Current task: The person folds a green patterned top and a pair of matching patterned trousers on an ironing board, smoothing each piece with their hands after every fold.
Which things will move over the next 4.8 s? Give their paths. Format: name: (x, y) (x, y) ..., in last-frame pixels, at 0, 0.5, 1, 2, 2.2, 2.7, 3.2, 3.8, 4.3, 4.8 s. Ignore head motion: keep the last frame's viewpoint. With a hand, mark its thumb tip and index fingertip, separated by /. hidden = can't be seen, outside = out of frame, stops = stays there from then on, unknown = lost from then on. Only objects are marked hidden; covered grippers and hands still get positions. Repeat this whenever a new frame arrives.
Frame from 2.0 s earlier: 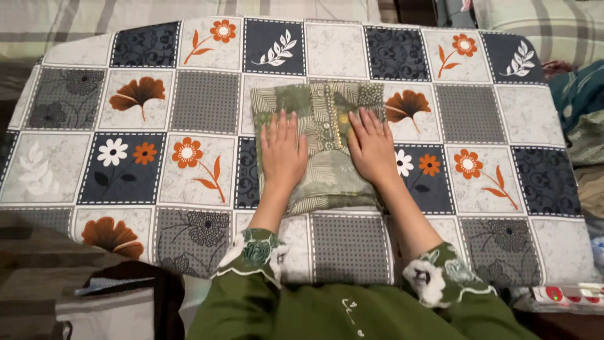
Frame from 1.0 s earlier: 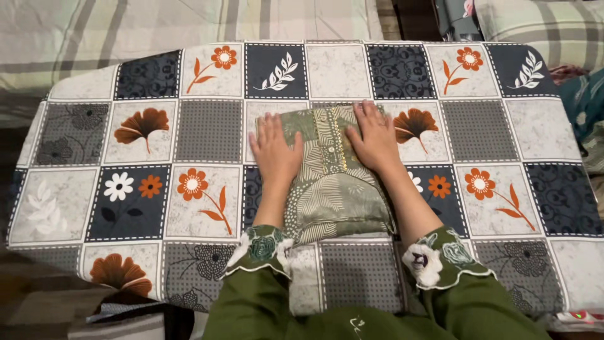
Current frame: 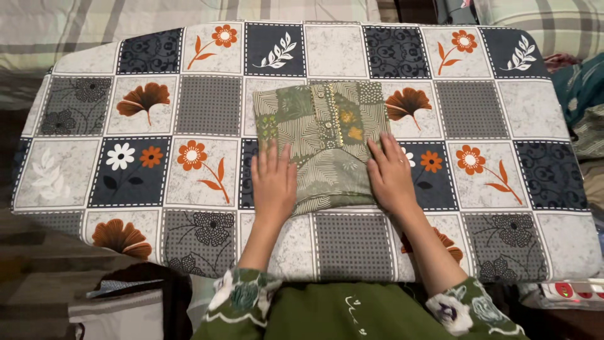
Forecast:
green patchwork-print top: (323, 144) (323, 146) (327, 142) (327, 161) (330, 160) (332, 139) (329, 142) (331, 141) (305, 143) (187, 156)
left hand: (295, 165)/(288, 145) (270, 169)/(258, 172) (275, 148)/(268, 145) (275, 159)/(262, 162) (278, 152)/(266, 149) (330, 216)/(329, 210) (276, 153)/(259, 156) (279, 146)/(272, 145) (229, 147)/(222, 128) (82, 170)/(76, 142)
right hand: (369, 162)/(369, 140) (370, 174)/(385, 161) (382, 149)/(380, 131) (366, 161)/(390, 151) (371, 158)/(374, 142) (353, 71)/(349, 32) (393, 147)/(404, 135) (388, 139)/(384, 129) (360, 141)/(349, 117) (230, 144)/(216, 115)

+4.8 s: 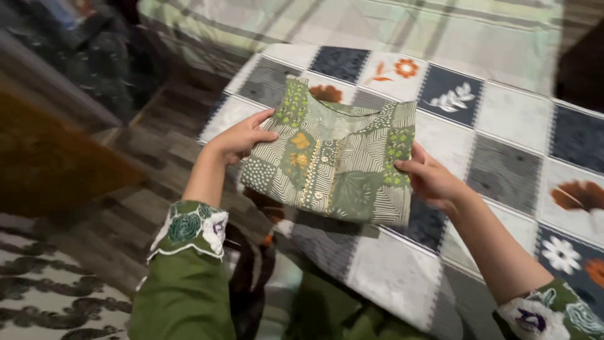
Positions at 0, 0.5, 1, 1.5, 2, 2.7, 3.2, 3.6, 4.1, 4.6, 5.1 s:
green patchwork-print top: (335, 156) (268, 87) (266, 100) stops
left hand: (270, 134)/(271, 111) (213, 63)/(214, 39) (277, 105)/(272, 92) (339, 148)/(339, 132) (532, 211)/(548, 190) outside outside outside outside (518, 105)/(553, 116) (476, 190)/(441, 179)
right hand: (396, 164)/(390, 134) (311, 103)/(318, 75) (307, 124)/(325, 107) (362, 146)/(370, 127) (585, 224)/(589, 211) outside outside outside outside (570, 236)/(554, 197) outside

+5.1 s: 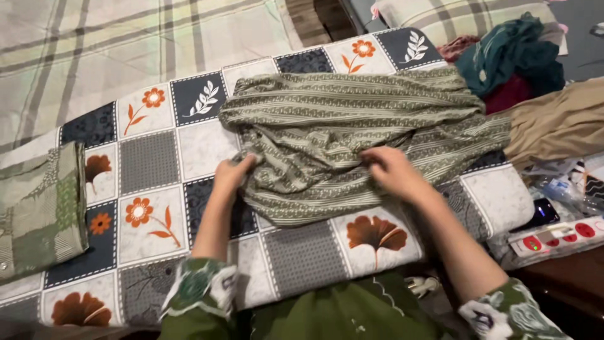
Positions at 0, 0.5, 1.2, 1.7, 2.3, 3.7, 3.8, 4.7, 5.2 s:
green striped patterned trousers: (349, 137) (276, 116) (207, 163) (195, 159) (229, 155) (239, 167) (235, 165) (217, 84) (175, 74)
left hand: (261, 158)/(243, 164) (63, 137)/(38, 139) (205, 219)/(206, 205) (166, 225)/(161, 209) (194, 226)/(196, 221) (201, 254)/(204, 245) (194, 256)/(200, 252) (102, 82)/(102, 83) (115, 158)/(118, 154)
right hand: (373, 168)/(360, 155) (349, 182)/(344, 154) (344, 155)/(343, 153) (406, 85)/(401, 75) (384, 150)/(376, 135) (449, 156)/(443, 155) (454, 152)/(447, 150) (389, 21)/(383, 14) (430, 47)/(418, 34)

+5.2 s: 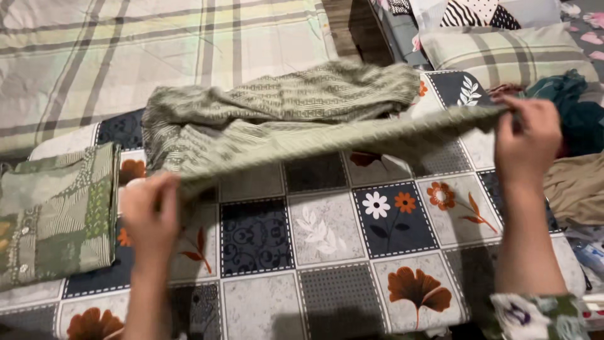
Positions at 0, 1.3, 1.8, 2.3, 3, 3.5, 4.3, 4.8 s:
green striped patterned trousers: (283, 127) (289, 177) (285, 165) (289, 89) (287, 195) (294, 213) (294, 202) (294, 202)
left hand: (172, 183)/(176, 178) (220, 252)/(224, 230) (127, 238)/(131, 223) outside (158, 306)/(167, 293) outside/(169, 329) (233, 235)/(220, 218) (335, 225)/(337, 200)
right hand: (510, 111)/(500, 97) (499, 222)/(494, 205) (518, 199)/(515, 172) (560, 66)/(561, 24) (509, 239)/(490, 213) (534, 276)/(512, 242) (475, 213)/(478, 192) (343, 247)/(334, 222)

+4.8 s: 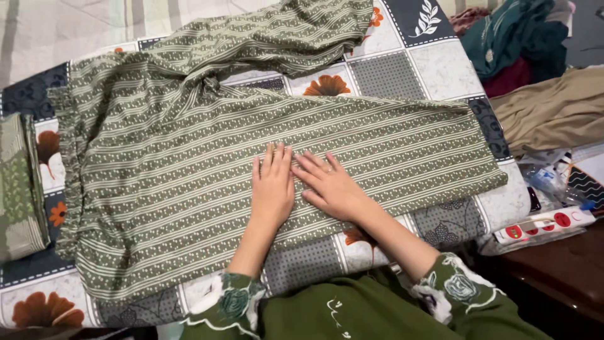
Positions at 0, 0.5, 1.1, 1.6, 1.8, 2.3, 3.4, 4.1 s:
green striped patterned trousers: (245, 151) (245, 151) (245, 151) (245, 149) (241, 148) (234, 144) (253, 151) (253, 151)
left hand: (292, 175)/(291, 149) (291, 177)/(288, 152) (30, 271)/(47, 277) (104, 209)/(80, 206) (69, 207)/(76, 206) (33, 218)/(24, 195) (34, 252)/(4, 246) (264, 142)/(254, 121)
right hand: (301, 196)/(291, 172) (421, 124)/(430, 102) (248, 170)/(227, 150) (199, 200)/(183, 186) (201, 200)/(184, 185) (150, 194)/(146, 165) (99, 271)/(74, 250) (357, 135)/(363, 111)

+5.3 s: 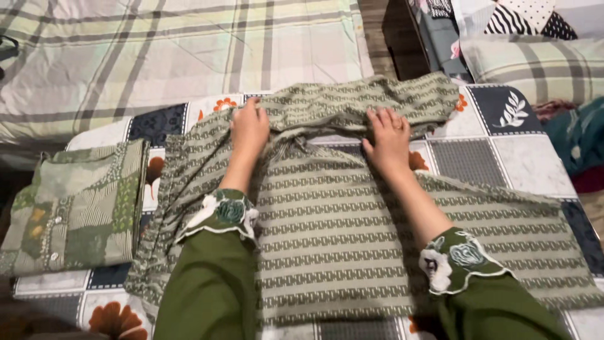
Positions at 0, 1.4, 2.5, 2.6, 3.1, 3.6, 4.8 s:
green striped patterned trousers: (316, 198) (318, 214) (310, 221) (310, 221) (313, 224) (318, 219) (318, 226)
left hand: (265, 111)/(261, 101) (282, 156)/(283, 154) (282, 268)/(281, 267) (279, 265)/(280, 263) (275, 267)/(283, 260) (243, 251)/(246, 237) (152, 288)/(137, 281)
right hand: (366, 143)/(368, 113) (339, 142)/(326, 116) (380, 154)/(378, 147) (375, 151)/(384, 148) (503, 171)/(496, 167) (504, 219)/(499, 237) (535, 250)/(563, 259)

